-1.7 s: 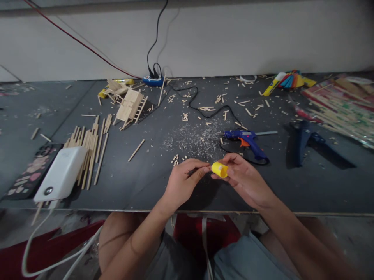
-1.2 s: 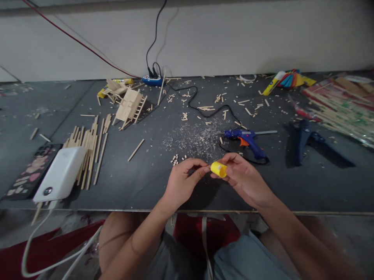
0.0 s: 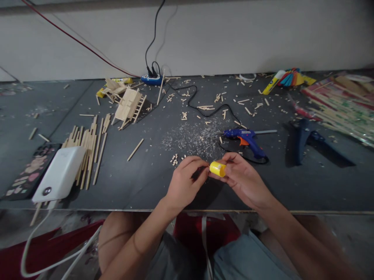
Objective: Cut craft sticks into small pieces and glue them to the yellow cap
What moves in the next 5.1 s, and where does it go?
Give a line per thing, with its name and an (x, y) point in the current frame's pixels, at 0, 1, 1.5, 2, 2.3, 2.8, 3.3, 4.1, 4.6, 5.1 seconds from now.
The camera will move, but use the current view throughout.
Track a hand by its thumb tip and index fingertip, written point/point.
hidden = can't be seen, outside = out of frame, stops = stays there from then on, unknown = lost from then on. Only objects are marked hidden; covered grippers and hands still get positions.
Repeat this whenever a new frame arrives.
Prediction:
right hand: (225, 168)/(225, 161) (221, 169)/(220, 157) (219, 170)/(218, 160) (219, 170)/(216, 163) (220, 168)/(217, 162) (221, 168)/(217, 162) (221, 168)/(217, 163) (220, 170)/(217, 164) (219, 170)/(217, 164) (222, 164)/(219, 159)

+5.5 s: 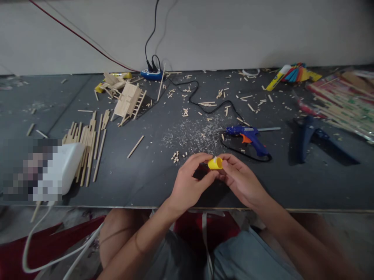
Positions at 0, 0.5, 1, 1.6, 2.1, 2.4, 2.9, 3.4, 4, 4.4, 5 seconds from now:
yellow plastic cap: (216, 163) (217, 164) (218, 163) (212, 163) (211, 161) (209, 159) (206, 157) (200, 155) (197, 154) stops
blue hot glue gun: (249, 136) (249, 136) (249, 136) (249, 136) (249, 135) (253, 131) (270, 135) (250, 155) (243, 159) stops
left hand: (215, 173)/(214, 159) (210, 169)/(213, 161) (209, 169)/(210, 160) (214, 172)/(210, 159) (212, 169)/(210, 157) (210, 167)/(208, 156) (208, 162)/(206, 154) (201, 159)/(201, 148) (200, 159)/(192, 153) stops
right hand: (222, 162)/(219, 160) (223, 165)/(221, 159) (224, 164)/(222, 159) (240, 150)/(236, 150) (248, 146)/(254, 137) (249, 145)/(251, 140) (251, 147)/(247, 142) (233, 163)/(234, 165) (226, 167)/(233, 174) stops

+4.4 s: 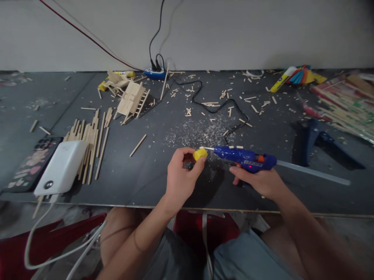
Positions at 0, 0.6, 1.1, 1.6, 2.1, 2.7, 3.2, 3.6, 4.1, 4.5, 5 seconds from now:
yellow plastic cap: (200, 155) (200, 154) (202, 155) (201, 151) (217, 161) (223, 166) (224, 161) (225, 161) (228, 158) (222, 160) (226, 159)
blue hot glue gun: (247, 160) (247, 160) (258, 152) (252, 136) stops
left hand: (204, 159)/(195, 153) (203, 158)/(196, 152) (204, 158)/(197, 153) (197, 151)/(199, 151) (217, 168)/(212, 159) (218, 172)/(217, 160) (185, 157)/(187, 153) (186, 158)/(187, 159) (185, 156)/(188, 158) (208, 167)/(211, 167) (208, 167)/(211, 165)
right hand: (231, 168)/(237, 177) (229, 167)/(236, 177) (238, 161)/(241, 167) (280, 132)/(283, 128) (229, 164)/(220, 163) (226, 167)/(220, 166) (227, 162)/(222, 160) (227, 162)/(222, 160) (233, 158)/(225, 158) (225, 160)/(220, 160) (229, 159)/(224, 158)

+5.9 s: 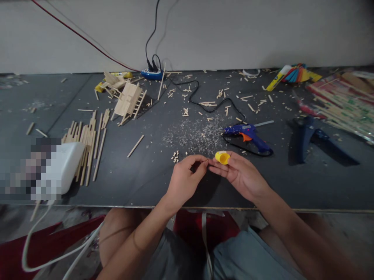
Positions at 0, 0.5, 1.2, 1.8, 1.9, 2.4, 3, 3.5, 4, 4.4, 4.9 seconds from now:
yellow plastic cap: (223, 158) (220, 160) (216, 164) stops
left hand: (205, 164)/(209, 163) (204, 161)/(207, 159) (207, 163)/(208, 161) (207, 163)/(209, 161) (208, 163)/(209, 161) (208, 164)/(209, 161) (208, 164)/(208, 160) (208, 164)/(209, 161) (208, 164)/(209, 162) (208, 165)/(209, 162) (217, 173)/(214, 160)
right hand: (226, 159)/(222, 157) (223, 161)/(218, 159) (219, 164)/(214, 163) (218, 166)/(214, 164) (218, 166)/(214, 164) (219, 166)/(215, 164) (220, 165)/(215, 164) (219, 166)/(216, 164) (220, 167)/(217, 165) (220, 166)/(217, 164) (221, 162)/(214, 167)

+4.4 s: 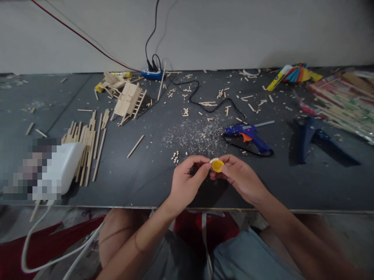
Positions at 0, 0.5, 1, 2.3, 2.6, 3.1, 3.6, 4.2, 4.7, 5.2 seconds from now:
yellow plastic cap: (217, 166) (215, 164) (216, 165) (208, 163) (212, 166) (214, 168) (215, 170) stops
left hand: (208, 166)/(209, 162) (217, 173)/(215, 161) (219, 176)/(216, 161) (210, 169)/(206, 162) (212, 173)/(210, 165) (213, 175)/(214, 166) (212, 175)/(218, 167) stops
right hand: (220, 166)/(217, 164) (221, 163)/(214, 168) (274, 129)/(275, 127) (259, 136)/(261, 133) (225, 167)/(227, 160) (221, 170)/(222, 168) stops

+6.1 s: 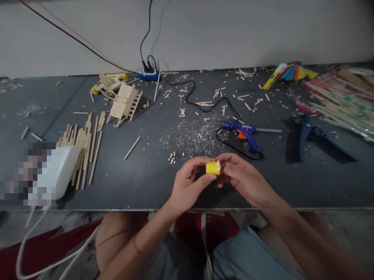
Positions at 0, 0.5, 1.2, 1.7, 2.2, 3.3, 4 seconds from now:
left hand: (214, 178)/(210, 163) (213, 180)/(215, 166) (206, 173)/(211, 165) (207, 173)/(210, 169) (206, 172)/(208, 171) (210, 176)/(213, 173) (210, 177)/(215, 175)
right hand: (223, 169)/(218, 162) (224, 174)/(223, 171) (220, 175)/(221, 160) (218, 174)/(221, 161) (217, 177)/(220, 162) (218, 175)/(218, 168) (219, 175)/(218, 173)

